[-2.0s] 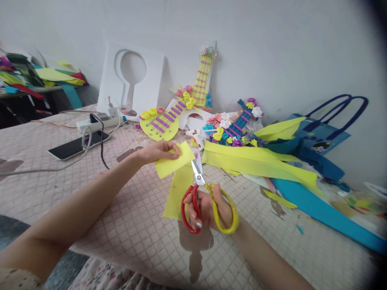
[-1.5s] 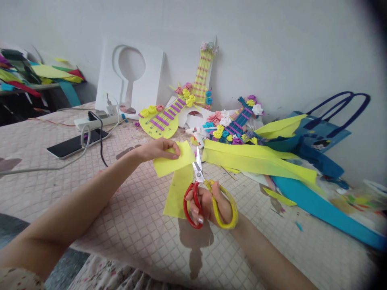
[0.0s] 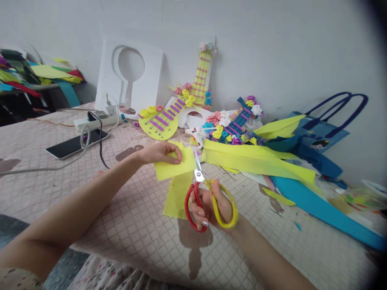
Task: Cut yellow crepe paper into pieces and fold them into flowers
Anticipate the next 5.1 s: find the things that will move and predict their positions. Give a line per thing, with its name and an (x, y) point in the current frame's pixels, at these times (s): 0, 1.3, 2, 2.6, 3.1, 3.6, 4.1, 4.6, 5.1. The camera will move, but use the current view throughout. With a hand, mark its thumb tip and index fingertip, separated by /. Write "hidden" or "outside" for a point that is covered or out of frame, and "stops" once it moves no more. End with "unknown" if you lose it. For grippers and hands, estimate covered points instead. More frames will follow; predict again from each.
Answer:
red and yellow scissors: (205, 190) (214, 181) (234, 175) (237, 179) stops
small yellow crepe paper piece: (175, 164) (171, 158) (180, 157) (180, 153) stops
yellow crepe paper strip: (178, 193) (178, 193) (178, 193) (178, 193) (177, 187) (196, 197) (195, 200) (195, 198) (200, 186)
left hand: (180, 164)/(180, 162) (175, 154)/(176, 152) (175, 152)/(176, 152) (175, 162)/(180, 164) (174, 161)/(179, 163) (181, 163)/(182, 162) (189, 186)/(187, 179) (191, 185)/(188, 181) (200, 177)/(198, 178)
right hand: (216, 178)/(194, 200) (222, 174)/(205, 189) (230, 176)/(238, 176) (211, 185)/(208, 176) (190, 201)/(184, 202) (204, 188)/(207, 193) (200, 191)/(201, 194) (200, 189)/(205, 172) (202, 182)/(200, 181)

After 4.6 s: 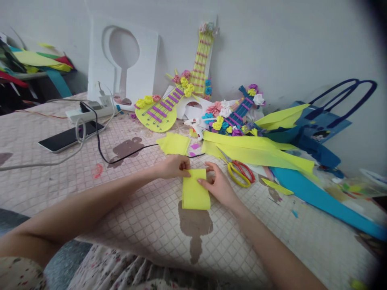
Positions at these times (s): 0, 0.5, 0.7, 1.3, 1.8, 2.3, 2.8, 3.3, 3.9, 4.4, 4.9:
yellow crepe paper strip: (196, 189) (199, 177) (197, 179) (196, 182) (196, 185) (195, 186) (194, 187) (195, 189) (201, 177) (206, 173) (191, 185)
left hand: (191, 176)/(188, 172) (200, 168)/(198, 169) (199, 174)/(197, 172) (200, 171)/(196, 173) (200, 168)/(196, 172) (198, 169)/(195, 173) (200, 168)/(197, 174) (203, 169)/(197, 176) (203, 183)/(200, 184) (201, 181)/(201, 183) (204, 174)/(201, 175)
right hand: (200, 180)/(205, 164) (202, 174)/(200, 172) (204, 172)/(200, 172) (203, 172)/(202, 173) (205, 170)/(208, 177) (205, 171)/(207, 176) (206, 171)/(206, 176) (205, 171)/(207, 177) (217, 164)/(218, 168) (222, 161)/(222, 166) (207, 170)/(207, 175)

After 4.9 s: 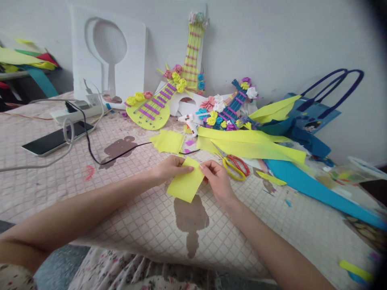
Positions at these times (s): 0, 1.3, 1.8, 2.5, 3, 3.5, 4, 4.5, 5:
yellow crepe paper strip: (186, 181) (184, 181) (185, 182) (195, 173) (202, 164) (198, 164) (191, 171) stops
left hand: (198, 170)/(195, 171) (197, 168)/(193, 171) (196, 173)/(193, 175) (196, 180)/(192, 179) (194, 169)/(192, 171) (188, 159)/(186, 167) (183, 157)/(184, 154) (188, 179)/(200, 168) (187, 183)/(198, 162)
right hand: (200, 166)/(201, 171) (201, 166)/(202, 170) (208, 159)/(201, 171) (208, 162)/(210, 166) (216, 157)/(218, 161) (212, 161)/(215, 165) (204, 166)/(206, 170) stops

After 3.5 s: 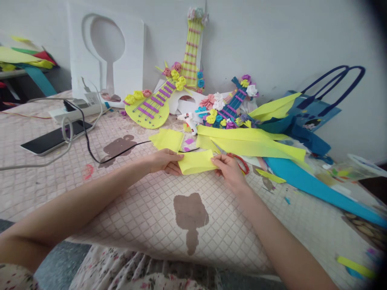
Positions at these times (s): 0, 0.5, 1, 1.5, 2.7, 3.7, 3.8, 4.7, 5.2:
yellow crepe paper strip: (198, 162) (190, 170) (193, 172) (192, 171) (194, 165) (198, 153) (198, 153) (194, 155) (195, 155)
left hand: (188, 157)/(185, 165) (183, 156)/(183, 153) (188, 178)/(200, 166) (187, 181)/(198, 161) (186, 168)/(183, 168) (188, 162)/(188, 162) (188, 161)/(188, 162) (181, 145)/(182, 149) (182, 145)/(184, 152)
right hand: (211, 159)/(214, 163) (204, 164)/(206, 168) (204, 165)/(206, 168) (204, 165)/(206, 169) (210, 159)/(211, 162) (216, 155)/(217, 158) (216, 155)/(217, 159) (212, 156)/(213, 161) (211, 156)/(214, 160)

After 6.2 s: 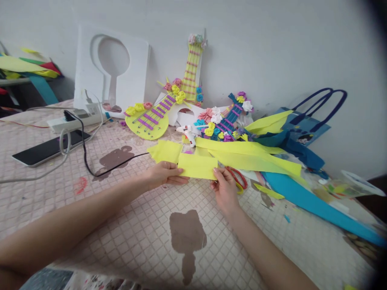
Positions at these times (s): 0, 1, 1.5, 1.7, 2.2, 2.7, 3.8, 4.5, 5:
yellow crepe paper strip: (198, 167) (191, 171) (195, 168) (195, 168) (195, 168) (194, 199) (187, 209) (186, 192) (181, 191)
left hand: (186, 171)/(187, 174) (178, 156)/(179, 161) (185, 167)/(184, 172) (183, 164)/(183, 169) (184, 165)/(182, 171) (180, 188)/(186, 191) (191, 184)/(186, 188) (191, 177)/(193, 182) (190, 189)/(187, 190)
right hand: (214, 169)/(216, 173) (208, 172)/(209, 177) (213, 170)/(214, 175) (213, 171)/(213, 174) (213, 171)/(214, 175) (220, 166)/(197, 174) (193, 181)/(196, 188) (201, 175)/(201, 179) (199, 177)/(199, 182)

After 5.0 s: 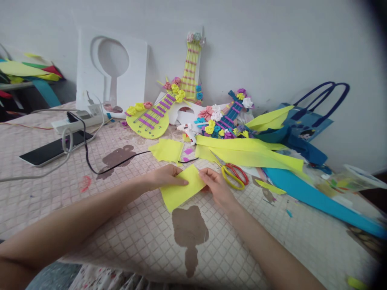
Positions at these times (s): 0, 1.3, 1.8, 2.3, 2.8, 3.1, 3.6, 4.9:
red and yellow scissors: (232, 173) (234, 163) (203, 189) (200, 191) (200, 191) (199, 191) (197, 193) (197, 195)
yellow crepe paper strip: (183, 188) (174, 171) (166, 161) (165, 161) (166, 164) (164, 167) (162, 168) (161, 166)
left hand: (191, 185)/(189, 187) (180, 165)/(179, 167) (173, 156)/(176, 154) (172, 154)/(173, 154) (172, 160)/(172, 159) (172, 161)/(173, 161) (169, 163)/(171, 163) (166, 163)/(170, 162)
right hand: (199, 174)/(199, 179) (230, 162)/(232, 162) (217, 181)/(188, 198) (209, 178)/(187, 201) (209, 179)/(187, 204) (208, 179)/(187, 205) (208, 177)/(185, 207) (208, 179)/(196, 208)

